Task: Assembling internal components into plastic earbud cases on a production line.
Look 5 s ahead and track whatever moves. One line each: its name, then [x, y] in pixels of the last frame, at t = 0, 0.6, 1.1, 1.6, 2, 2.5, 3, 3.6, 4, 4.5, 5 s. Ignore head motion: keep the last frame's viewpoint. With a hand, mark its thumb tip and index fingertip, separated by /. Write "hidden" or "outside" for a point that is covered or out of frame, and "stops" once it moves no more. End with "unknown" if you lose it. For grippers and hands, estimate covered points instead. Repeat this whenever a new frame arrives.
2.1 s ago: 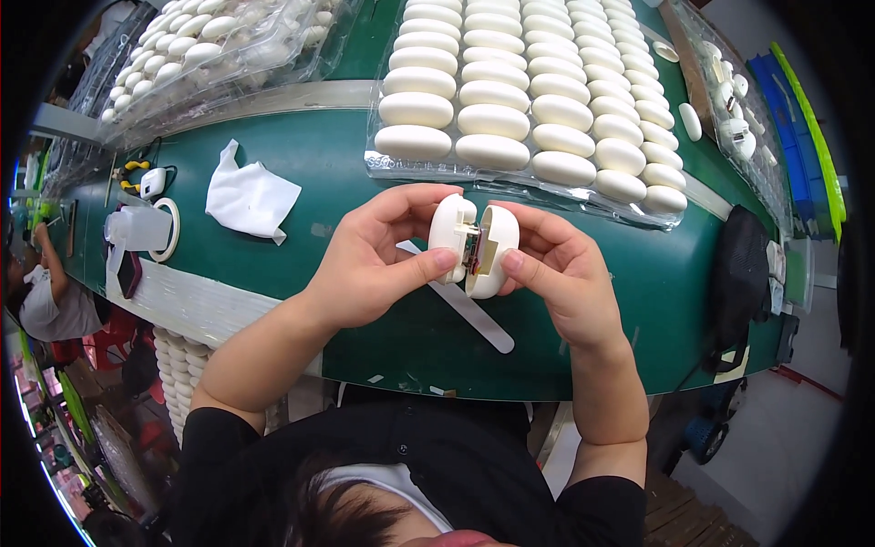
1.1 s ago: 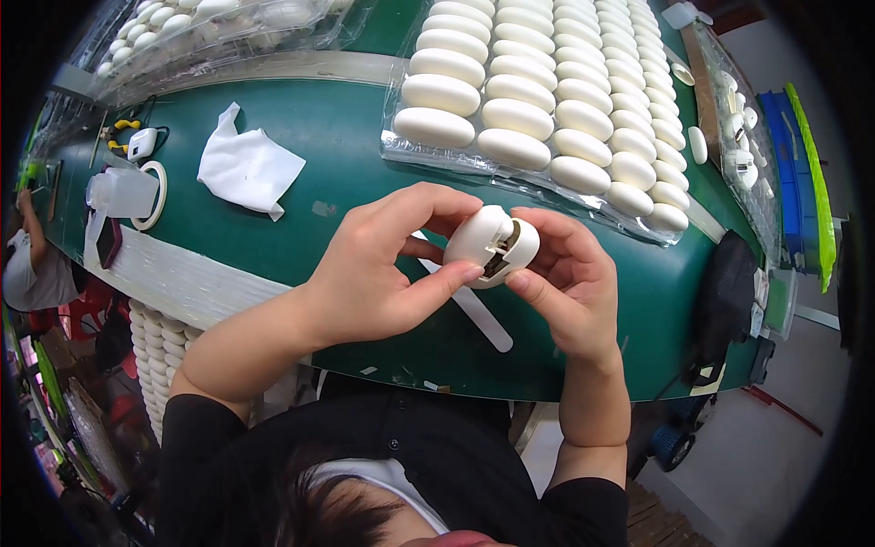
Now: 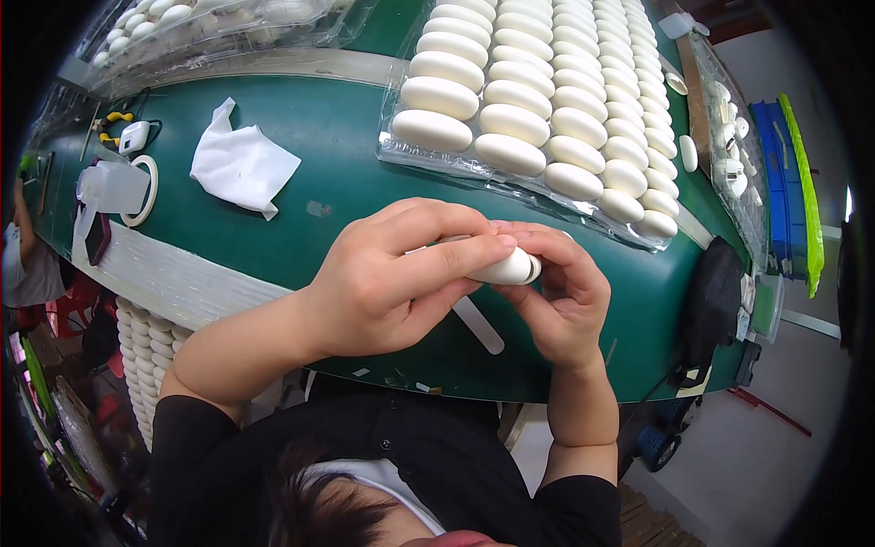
white earbud case insert with lid and electronics: [503, 267] [501, 263] [500, 261] [486, 250] [489, 227] [497, 253] [490, 240] [493, 247] [493, 244] [494, 245] [531, 263]
white earbud case outer shell: [532, 272] [532, 273] [534, 270] [520, 265] [484, 265] [471, 277] [484, 270] [490, 278] [489, 274] [489, 275] [539, 285]
left hand: [459, 278]/[502, 247] [463, 278]/[495, 237] [466, 280]/[491, 234] [466, 277]/[493, 219] [471, 283]/[493, 203] [460, 293]/[495, 214] [467, 281]/[486, 196] [456, 294]/[488, 217] [457, 298]/[487, 223] [464, 289]/[488, 217] [477, 327]/[501, 222]
right hand: [495, 282]/[508, 240] [496, 284]/[509, 243] [495, 281]/[508, 234] [492, 287]/[509, 223] [484, 284]/[515, 197] [507, 277]/[518, 239] [499, 291]/[515, 227] [480, 300]/[516, 229] [477, 309]/[528, 219] [477, 319]/[537, 213] [573, 265]/[502, 225]

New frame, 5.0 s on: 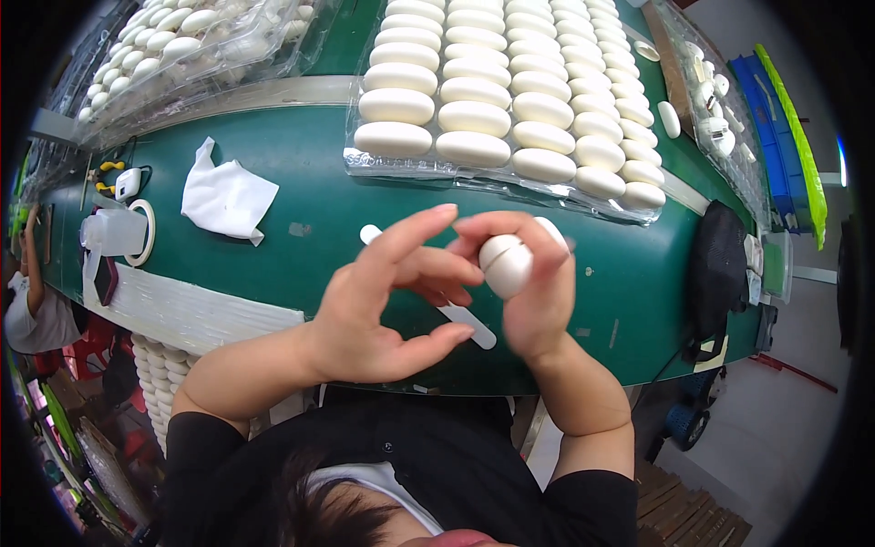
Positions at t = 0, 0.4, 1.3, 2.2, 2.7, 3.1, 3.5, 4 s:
white earbud case insert with lid and electronics: [498, 253] [542, 262] [450, 214] [448, 255] [437, 233] [445, 244] [441, 239] [438, 252]
white earbud case outer shell: [509, 273] [545, 274] [436, 246] [441, 298] [437, 273] [439, 275] [434, 271] [430, 279]
left hand: [455, 324]/[456, 217] [456, 308]/[460, 281] [430, 267]/[417, 193] [410, 313]/[359, 186] [410, 280]/[368, 170] [426, 281]/[390, 189] [422, 273]/[383, 183] [429, 290]/[398, 199]
right hand: [534, 248]/[469, 220] [584, 205]/[527, 262] [465, 276]/[484, 219] [473, 372]/[557, 225] [468, 273]/[475, 226] [478, 278]/[470, 252] [482, 261]/[488, 239] [443, 284]/[428, 253]

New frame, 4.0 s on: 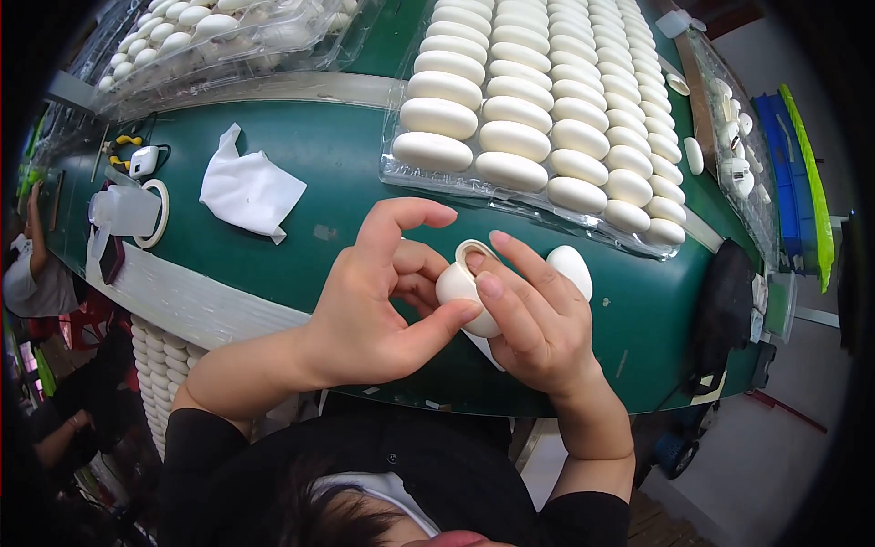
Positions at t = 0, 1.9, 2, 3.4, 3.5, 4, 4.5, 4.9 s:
white earbud case insert with lid and electronics: [474, 271] [481, 231] [482, 229] hidden hidden hidden hidden hidden
white earbud case outer shell: [463, 297] [482, 239] [482, 237] hidden hidden hidden hidden hidden
white earbud case insert with lid and electronics: hidden hidden hidden outside outside [486, 232] [506, 303] [501, 318]
left hand: [461, 307]/[440, 212] [460, 237]/[469, 190] [461, 239]/[470, 191] [465, 244]/[459, 232] [464, 241]/[459, 229] [472, 264]/[476, 234] [474, 332]/[490, 285] [456, 336]/[485, 300]
right hand: [473, 302]/[467, 271] [558, 230]/[520, 212] [553, 231]/[521, 208] outside outside [505, 261]/[504, 203] [558, 313]/[542, 268] [540, 343]/[530, 284]

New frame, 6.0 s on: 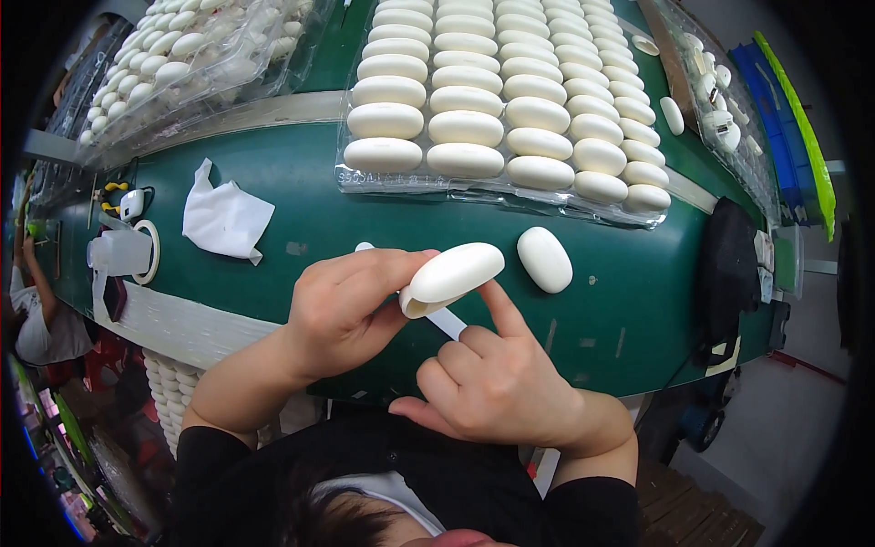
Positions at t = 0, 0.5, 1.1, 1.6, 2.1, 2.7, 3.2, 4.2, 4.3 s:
white earbud case insert with lid and electronics: [450, 279] [434, 250] [443, 255] [438, 249] [435, 240] [415, 258] [418, 272] [424, 296] [424, 300]
left hand: [411, 294]/[431, 257] [405, 278]/[413, 234] [428, 297]/[427, 254] [425, 292]/[432, 265] [424, 268]/[428, 252] [428, 293]/[409, 219] [436, 309]/[420, 234] [430, 335]/[433, 256] [430, 339]/[434, 263]
right hand: [409, 400]/[465, 385] [453, 361]/[499, 336] [442, 328]/[465, 278] [536, 277]/[557, 190] [492, 237]/[456, 223] [445, 288]/[457, 226] [463, 267]/[461, 245] [481, 287]/[470, 273] [484, 292]/[471, 277]

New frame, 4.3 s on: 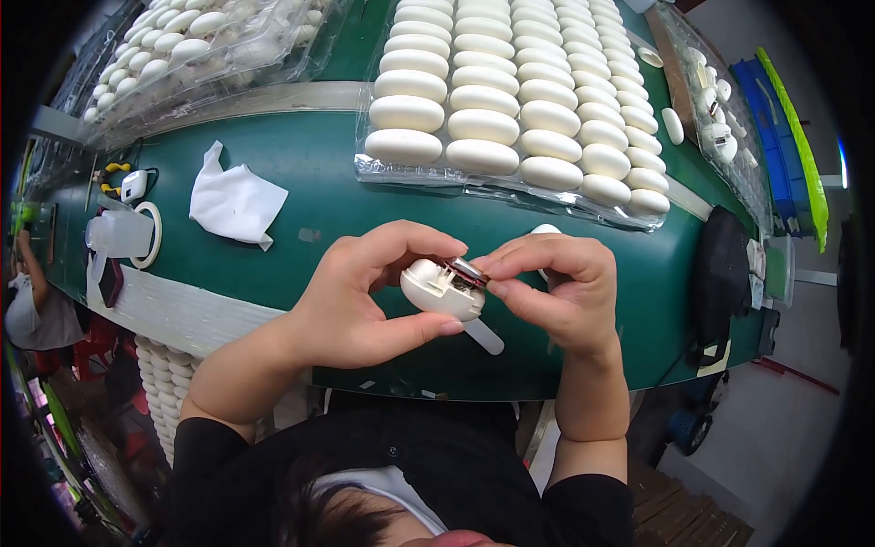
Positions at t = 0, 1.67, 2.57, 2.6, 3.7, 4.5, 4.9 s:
white earbud case insert with lid and electronics: [444, 287] [414, 223] [425, 211] [422, 212] [444, 249] [454, 244] [463, 254]
white earbud case outer shell: hidden hidden [595, 169] [571, 176] [483, 257] [482, 257] [456, 279]
left hand: [449, 326]/[456, 251] [406, 237]/[401, 179] [419, 230]/[412, 179] [419, 227]/[412, 175] [441, 261]/[446, 205] [450, 275]/[442, 201] [447, 298]/[468, 214]
right hand: [500, 283]/[490, 267] [672, 119]/[685, 125] [606, 165]/[611, 109] [589, 184]/[593, 124] [488, 265]/[480, 207] [469, 279]/[474, 199] [484, 269]/[484, 221]

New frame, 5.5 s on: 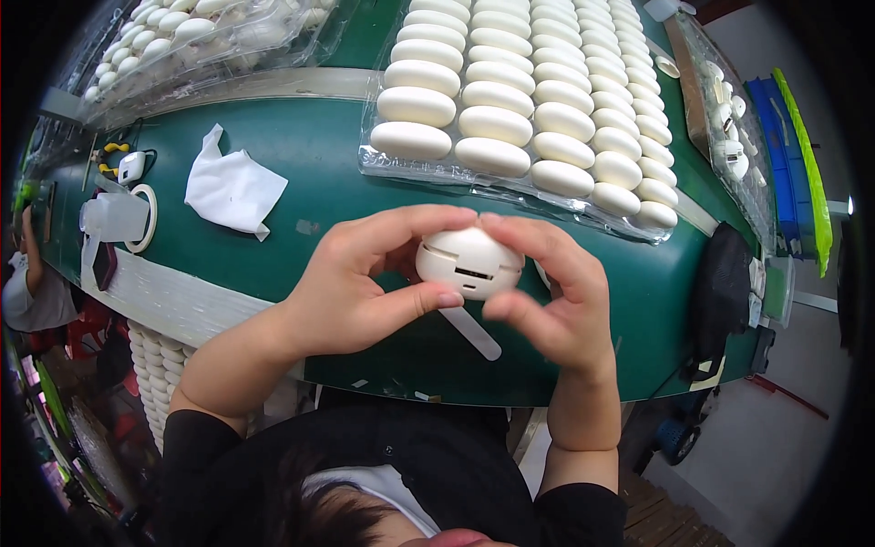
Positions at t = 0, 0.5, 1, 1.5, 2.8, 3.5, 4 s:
white earbud case insert with lid and electronics: [472, 250] [469, 251] [445, 280] [545, 278] [465, 232] [456, 218] [461, 229]
white earbud case outer shell: [468, 282] [468, 284] [450, 292] [550, 289] [458, 273] [446, 255] [452, 265]
left hand: [447, 307]/[465, 222] [441, 309]/[463, 219] [457, 313]/[464, 242] [454, 300]/[459, 277] [431, 279]/[430, 237] [417, 270]/[364, 146] [428, 281]/[380, 155]
right hand: [478, 293]/[488, 231] [469, 310]/[492, 229] [388, 350]/[450, 206] [606, 210]/[535, 275] [463, 298]/[505, 262] [476, 310]/[559, 239] [484, 287]/[559, 264]

